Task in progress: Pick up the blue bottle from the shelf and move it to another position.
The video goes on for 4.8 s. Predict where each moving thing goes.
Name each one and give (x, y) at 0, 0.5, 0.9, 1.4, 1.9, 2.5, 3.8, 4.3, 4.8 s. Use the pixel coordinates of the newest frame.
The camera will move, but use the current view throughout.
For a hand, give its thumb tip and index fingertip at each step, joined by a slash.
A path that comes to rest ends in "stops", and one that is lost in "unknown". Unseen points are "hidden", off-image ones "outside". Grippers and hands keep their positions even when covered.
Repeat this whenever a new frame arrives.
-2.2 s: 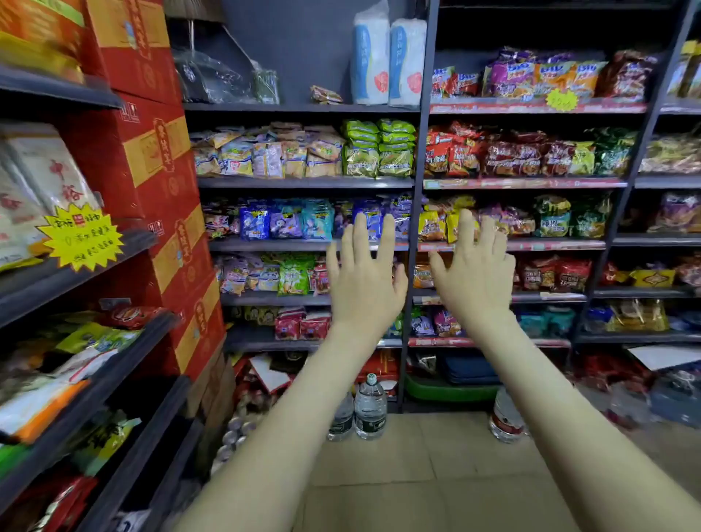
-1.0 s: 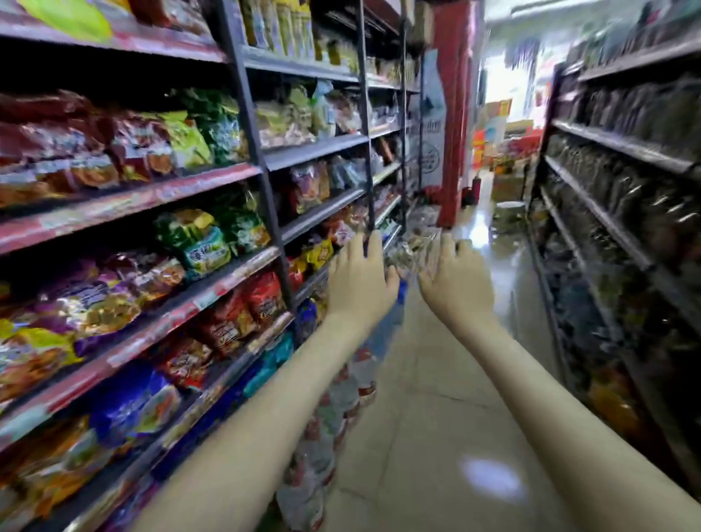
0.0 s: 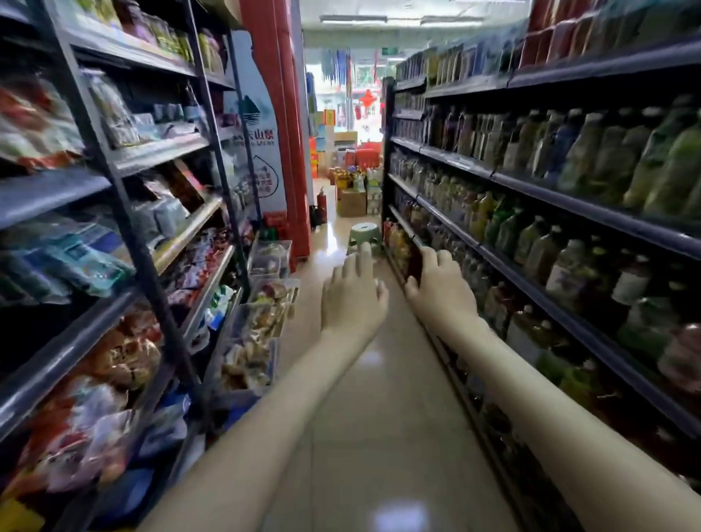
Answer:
blue Fanta bottle with blue cap: hidden hidden hidden (450, 130) (450, 130) (450, 130) (437, 125) (433, 152) (463, 175)
left hand: (378, 282)/(360, 247) (349, 190)/(343, 176) (359, 162)/(357, 151) (377, 149)/(377, 140) (397, 134)/(400, 125) (433, 131)/(435, 118) (424, 136)/(427, 116) (415, 144)/(427, 131) (458, 157)/(474, 154)
right hand: (414, 277)/(425, 251) (363, 189)/(371, 176) (370, 162)/(377, 152) (389, 144)/(396, 135) (410, 132)/(417, 121) (441, 129)/(444, 112) (423, 122)/(428, 109) (424, 137)/(429, 129) (454, 151)/(459, 142)

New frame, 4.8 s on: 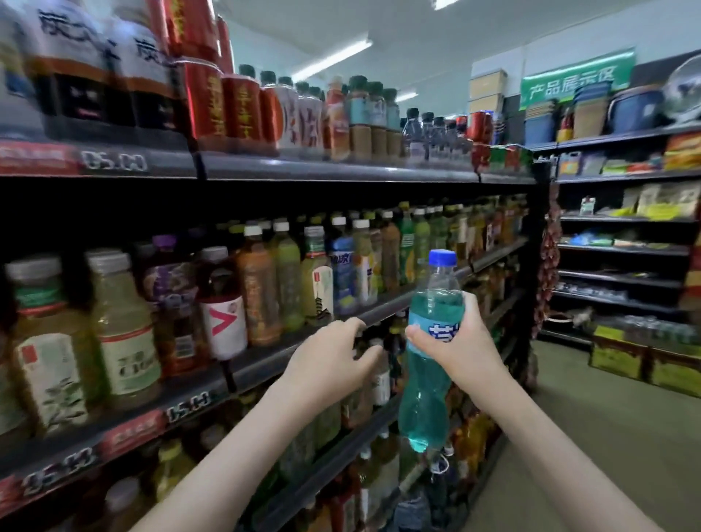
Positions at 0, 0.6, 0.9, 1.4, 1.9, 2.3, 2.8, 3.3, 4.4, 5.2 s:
blue Fanta bottle with blue cap: (432, 351) (536, 274) (555, 253) (534, 227) (529, 216) (532, 214) (528, 217) (527, 214) (518, 218) (515, 213)
left hand: (383, 343)/(368, 319) (531, 278)/(518, 272) (542, 254)/(530, 249) (521, 225)/(511, 216) (517, 220)/(508, 212) (516, 208)/(507, 196) (510, 212)/(503, 198) (513, 208)/(504, 202) (484, 218)/(480, 205) (498, 227)/(503, 215)
right hand: (404, 327)/(435, 293) (528, 258)/(542, 243) (549, 238)/(559, 226) (532, 219)/(539, 209) (528, 210)/(535, 201) (530, 209)/(537, 200) (527, 212)/(531, 203) (528, 210)/(526, 202) (521, 215)/(510, 207) (516, 211)/(511, 203)

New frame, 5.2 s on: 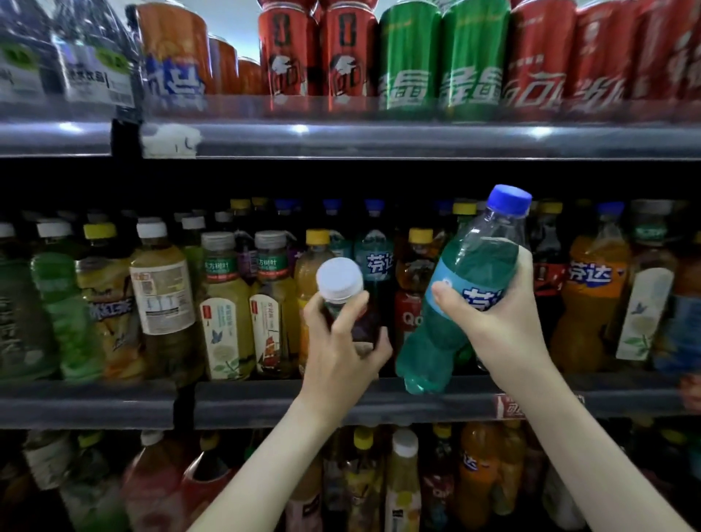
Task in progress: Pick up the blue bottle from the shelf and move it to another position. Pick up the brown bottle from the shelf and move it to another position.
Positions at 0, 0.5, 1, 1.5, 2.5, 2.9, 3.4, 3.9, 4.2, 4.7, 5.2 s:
blue Fanta bottle with blue cap: (464, 291) (380, 295) (363, 282) (378, 275) hidden hidden hidden hidden hidden hidden hidden
brown tea bottle with red horse label: (348, 318) (254, 305) (283, 315) (279, 319) outside outside outside outside outside outside outside
left hand: (383, 325)/(362, 287) (287, 302)/(240, 251) (309, 307)/(276, 246) (305, 305)/(271, 247) outside unknown
right hand: (431, 285)/(474, 244) (347, 291)/(393, 249) (344, 282)/(379, 217) (330, 310)/(342, 256) outside unknown

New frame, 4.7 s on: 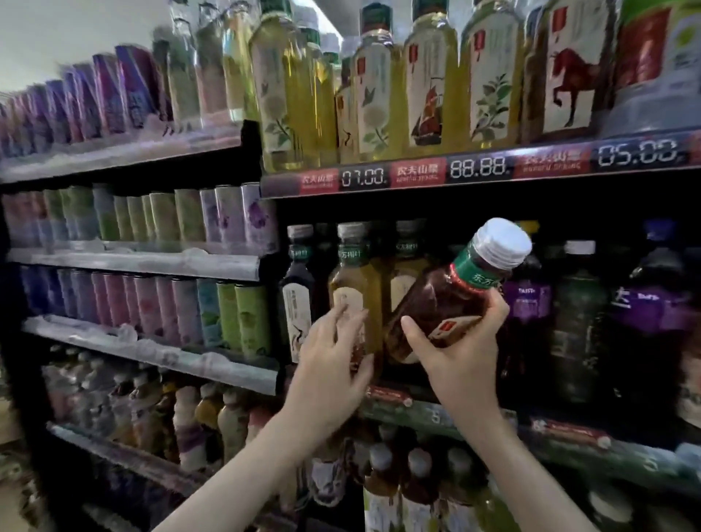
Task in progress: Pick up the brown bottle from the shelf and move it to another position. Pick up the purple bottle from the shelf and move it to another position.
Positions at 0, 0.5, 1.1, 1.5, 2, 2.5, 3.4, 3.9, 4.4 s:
brown tea bottle with red horse label: (451, 298) (567, 342) (476, 325) (455, 319) (455, 315) (455, 315) hidden hidden hidden
purple Fanta bottle with yellow cap: (526, 305) (526, 305) (526, 305) (526, 305) (516, 300) (512, 309) hidden hidden hidden
left hand: (369, 354)/(362, 309) (430, 362)/(419, 315) (381, 333)/(374, 286) (399, 340)/(394, 290) (469, 379)/(471, 304) (479, 366)/(471, 297) unknown
right hand: (403, 326)/(468, 285) (492, 357)/(588, 328) (428, 346)/(491, 310) (424, 333)/(477, 298) (488, 300)/(528, 238) (488, 309)/(508, 242) unknown

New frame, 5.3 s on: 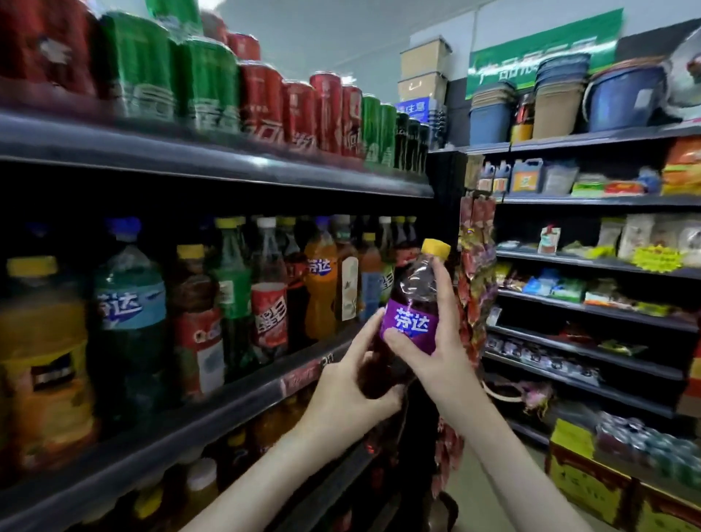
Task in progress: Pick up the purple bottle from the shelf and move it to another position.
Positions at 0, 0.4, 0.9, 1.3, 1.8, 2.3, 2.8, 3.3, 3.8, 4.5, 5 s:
purple Fanta bottle with yellow cap: (407, 327) (405, 278) (433, 252) (440, 259) (432, 260) (421, 262) (352, 290) (289, 314) (319, 293) (379, 283) (381, 282)
left hand: (403, 390)/(388, 306) (411, 313)/(391, 263) (386, 255)/(383, 214) (405, 264)/(400, 240) (387, 245)/(374, 232) (374, 255)/(366, 232) (231, 317)/(214, 270) (221, 308)/(202, 257) (209, 302)/(192, 250) (350, 271)/(342, 231) (344, 268)/(338, 234)
right hand: (386, 333)/(435, 259) (391, 283)/(421, 234) (424, 250)/(448, 214) (436, 258)/(454, 224) (427, 257)/(445, 224) (415, 262)/(432, 225) (347, 294)/(356, 239) (272, 315)/(298, 251) (306, 295)/(328, 235) (365, 282)/(389, 233) (370, 282)/(390, 236)

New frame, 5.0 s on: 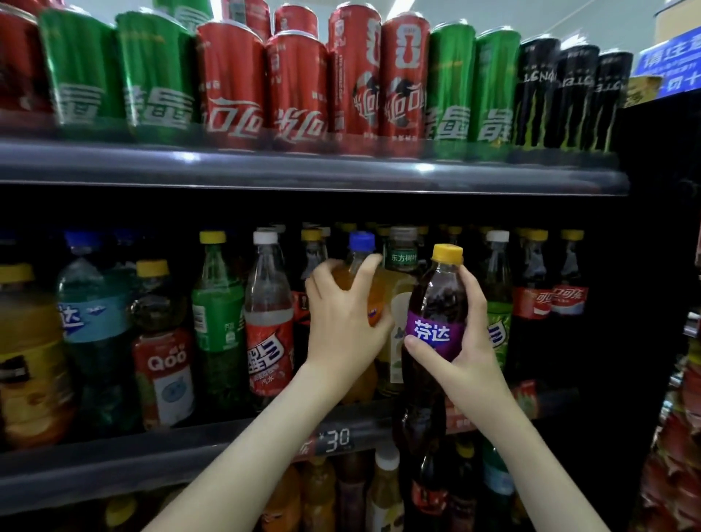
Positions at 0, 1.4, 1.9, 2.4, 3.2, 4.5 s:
purple Fanta bottle with yellow cap: (434, 346) (191, 386) outside outside outside outside
left hand: (383, 309)/(373, 258) (181, 350)/(187, 300) outside outside outside outside
right hand: (404, 343)/(457, 268) (199, 377)/(258, 271) outside outside outside outside

